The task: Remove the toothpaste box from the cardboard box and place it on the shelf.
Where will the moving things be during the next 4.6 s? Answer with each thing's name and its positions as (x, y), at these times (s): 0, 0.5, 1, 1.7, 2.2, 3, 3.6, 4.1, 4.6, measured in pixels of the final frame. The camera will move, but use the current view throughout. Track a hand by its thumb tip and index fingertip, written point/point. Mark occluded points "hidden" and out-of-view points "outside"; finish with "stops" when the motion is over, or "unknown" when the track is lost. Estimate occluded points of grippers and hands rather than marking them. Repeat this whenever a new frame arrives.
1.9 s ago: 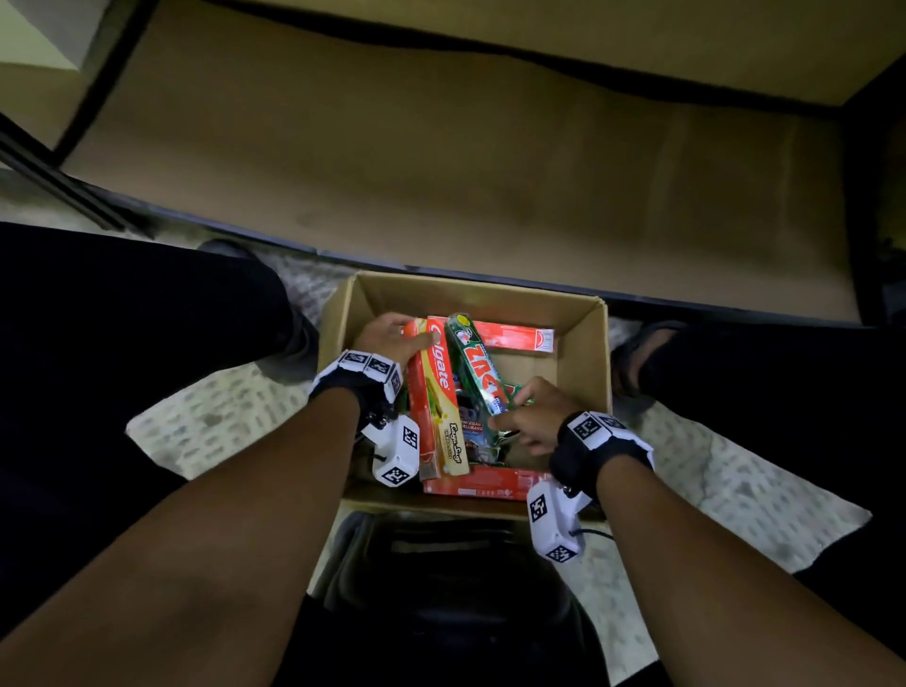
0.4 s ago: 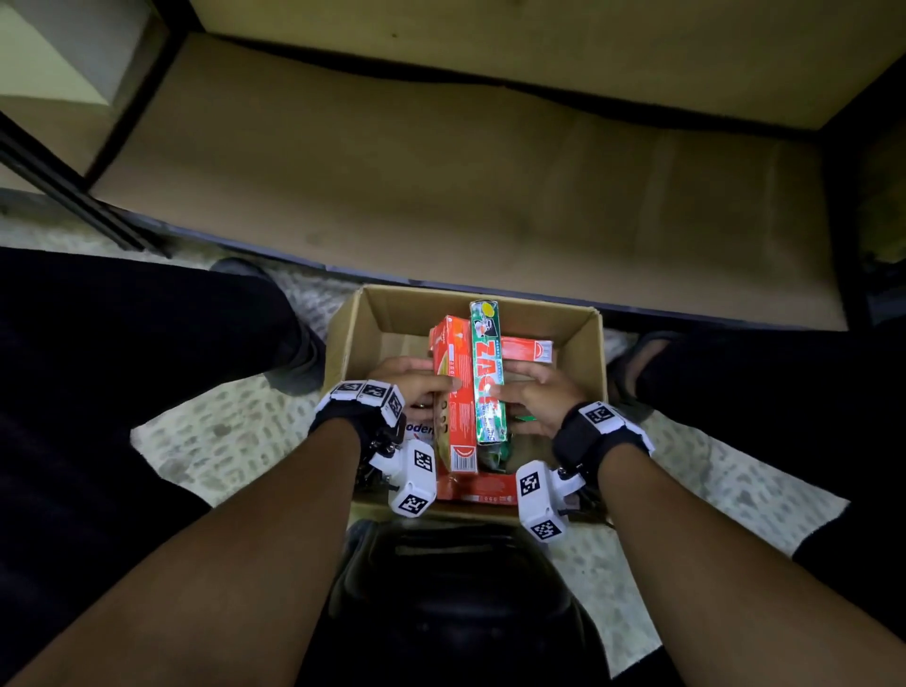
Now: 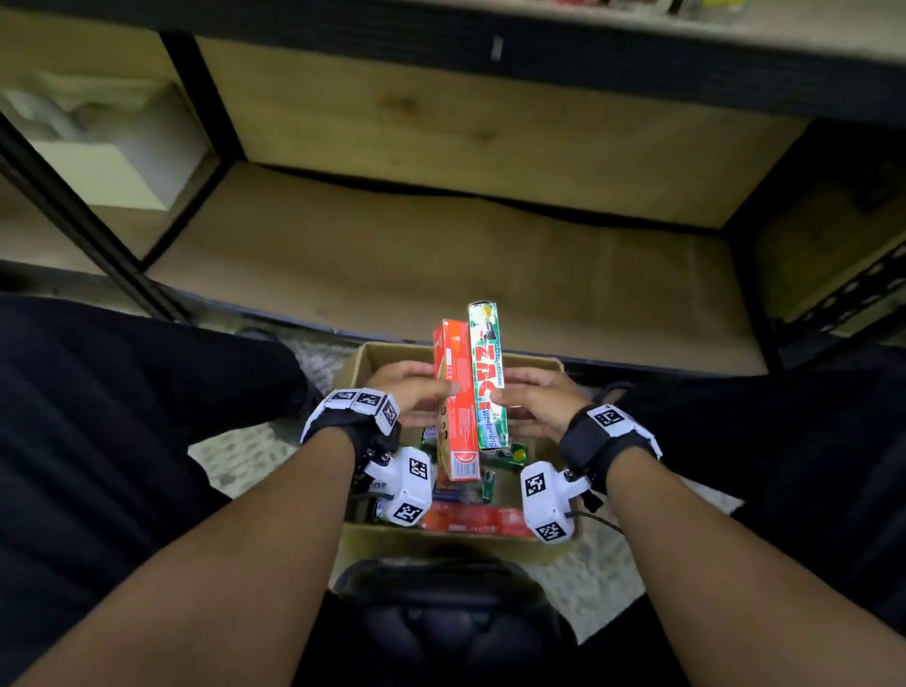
red and yellow Colgate toothpaste box: (456, 399) (480, 261) outside outside outside outside outside hidden hidden
green Zact toothpaste box: (488, 375) (536, 230) outside outside outside outside outside hidden hidden
white and blue Pepsodent toothpaste box: (450, 492) (450, 492) (450, 492) (450, 492) (450, 492) (450, 492) (450, 492) (450, 492) (435, 471)
left hand: (460, 390)/(446, 374) (490, 260)/(464, 228) outside outside outside outside (457, 319)/(458, 327) (428, 446)/(427, 444) (422, 489)/(428, 472)
right hand: (487, 398)/(492, 376) (537, 271)/(543, 240) outside outside outside outside (523, 310)/(510, 321) (493, 397)/(489, 388) (495, 424)/(490, 400)

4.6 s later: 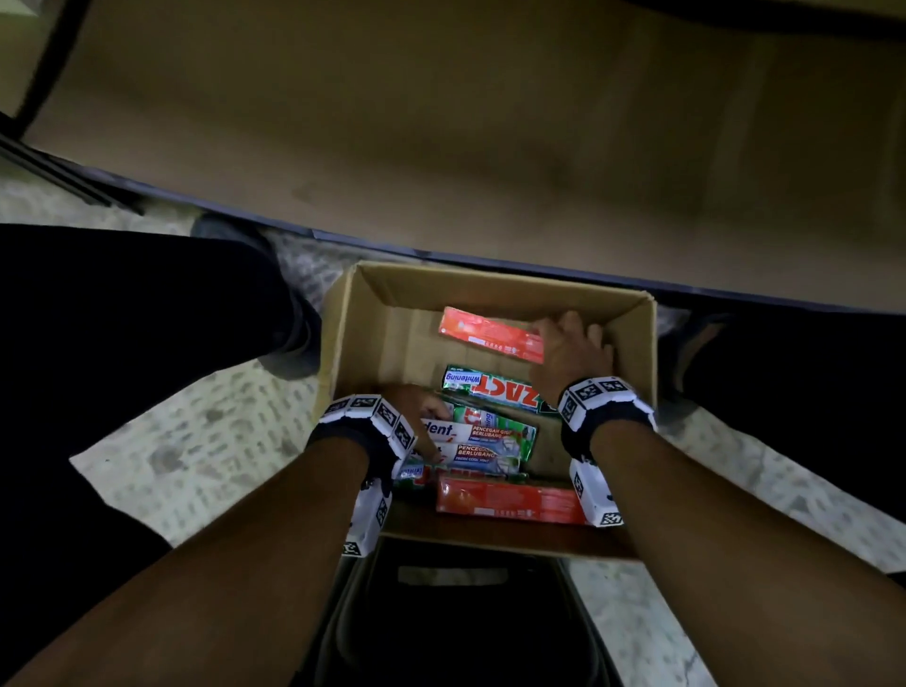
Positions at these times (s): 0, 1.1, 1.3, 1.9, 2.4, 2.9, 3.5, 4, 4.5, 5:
white and blue Pepsodent toothpaste box: (456, 445) (442, 417) (444, 402) (454, 402) (448, 401) (447, 394) (451, 389) (468, 371) hidden hidden
red and yellow Colgate toothpaste box: (497, 336) (522, 374) (520, 405) (500, 394) (496, 386) (496, 385) (502, 379) (538, 363) hidden hidden
left hand: (440, 459)/(449, 427) (450, 416)/(425, 395) (461, 402)/(430, 391) (446, 384)/(438, 387) (467, 391)/(454, 400) (459, 375)/(434, 373) (475, 389)/(437, 378) (494, 378)/(455, 358) unknown
right hand: (539, 369)/(535, 334) (523, 409)/(546, 396) (509, 442)/(539, 413) (483, 409)/(491, 414) (491, 405)/(503, 390) (492, 403)/(505, 377) (505, 405)/(513, 373) (542, 407)/(554, 354) unknown

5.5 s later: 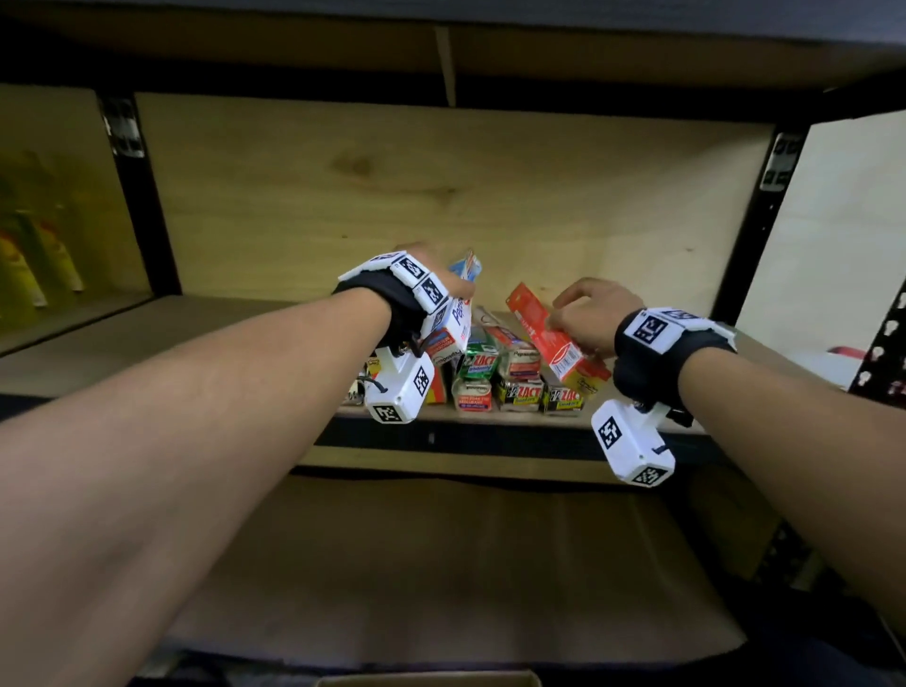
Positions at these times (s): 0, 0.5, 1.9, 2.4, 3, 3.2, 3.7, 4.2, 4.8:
white and blue Pepsodent toothpaste box: (452, 312) (476, 316) (484, 327) hidden hidden hidden hidden hidden hidden
red and yellow Colgate toothpaste box: (555, 337) (546, 348) (552, 359) hidden hidden hidden hidden hidden hidden
left hand: (472, 288)/(436, 294) (502, 280)/(465, 290) (440, 599)/(427, 607) outside outside outside outside outside outside
right hand: (547, 320)/(550, 310) (532, 312)/(538, 319) (507, 580)/(493, 597) outside outside outside outside outside outside

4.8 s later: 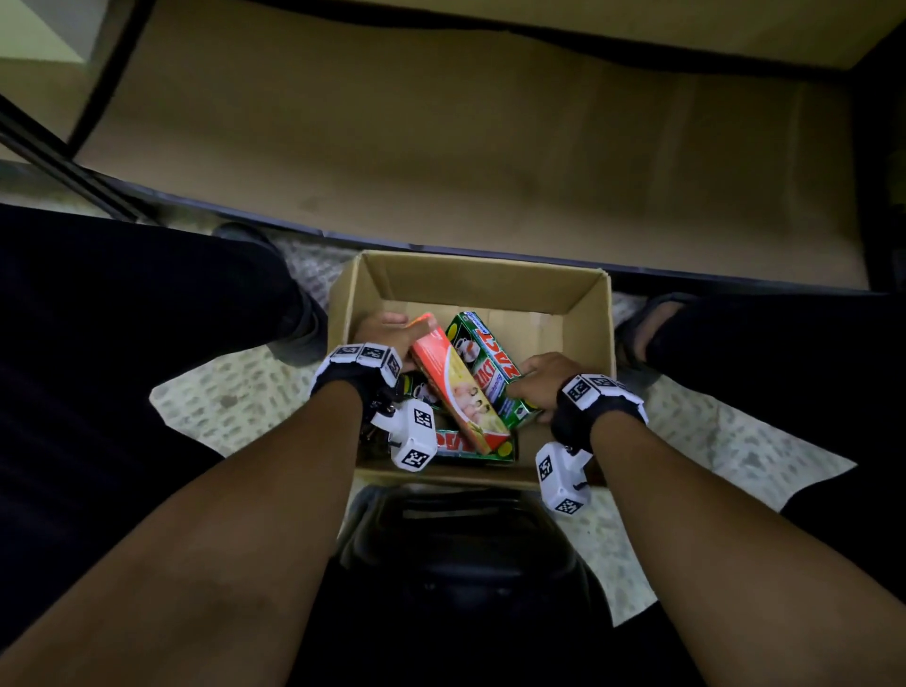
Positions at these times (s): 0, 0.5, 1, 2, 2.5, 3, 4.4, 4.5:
red and yellow Colgate toothpaste box: (459, 384) (451, 395) (457, 398) (449, 386) (451, 367) (455, 338) hidden hidden
green Zact toothpaste box: (491, 368) (488, 384) (490, 376) (490, 381) (488, 368) (500, 340) hidden hidden
left hand: (438, 323)/(413, 323) (461, 380)/(420, 365) (461, 391)/(425, 386) (463, 394)/(445, 375) (463, 373)/(444, 361) (472, 340)/(444, 323) unknown
right hand: (503, 394)/(515, 388) (508, 399)/(505, 397) (479, 402)/(504, 378) (478, 401)/(492, 380) (483, 388)/(491, 370) (490, 366)/(501, 346) unknown

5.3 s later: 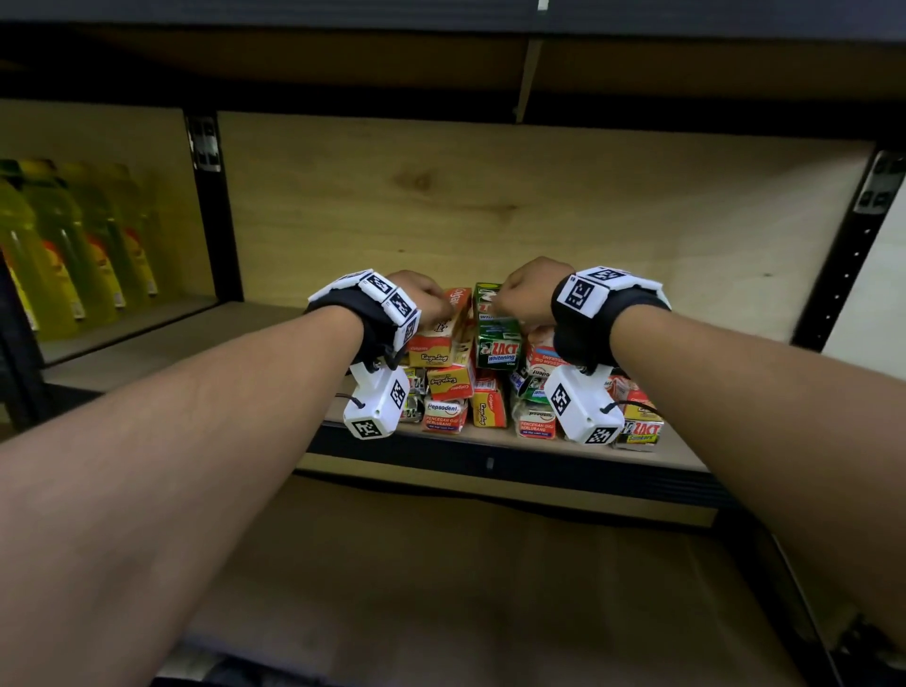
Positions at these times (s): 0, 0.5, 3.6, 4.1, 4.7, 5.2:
left hand: (457, 304)/(452, 306) (442, 329)/(423, 339) unknown
right hand: (496, 309)/(503, 310) (515, 357)/(513, 369) outside outside outside outside

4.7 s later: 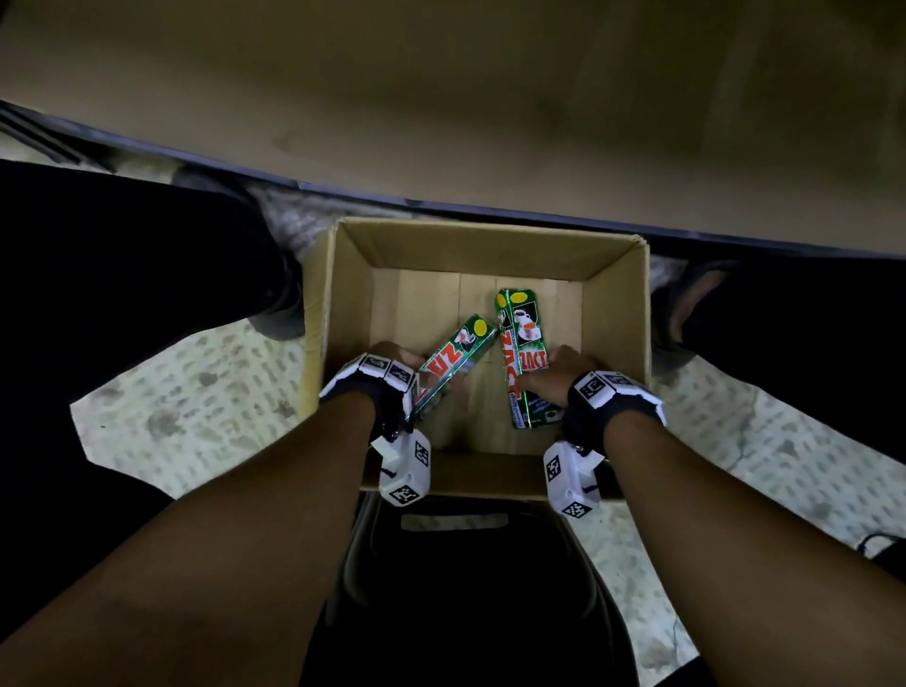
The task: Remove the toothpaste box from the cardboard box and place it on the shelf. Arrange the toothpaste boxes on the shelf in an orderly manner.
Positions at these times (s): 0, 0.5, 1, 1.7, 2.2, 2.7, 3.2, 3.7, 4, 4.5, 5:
green Zact toothpaste box: (527, 358) (516, 366) (522, 368) (510, 346) (542, 318) hidden hidden hidden hidden hidden hidden
green Zact toothpaste box: (447, 365) (451, 366) (453, 365) (457, 343) (457, 351) hidden hidden hidden hidden hidden hidden
left hand: (422, 378)/(412, 363) (460, 396)/(442, 359) (460, 381)/(445, 346) (472, 347)/(449, 320) (481, 316)/(447, 269) unknown
right hand: (511, 387)/(540, 370) (493, 366)/(541, 340) (499, 365)/(562, 325) (499, 353)/(533, 312) (524, 336)/(571, 270) unknown

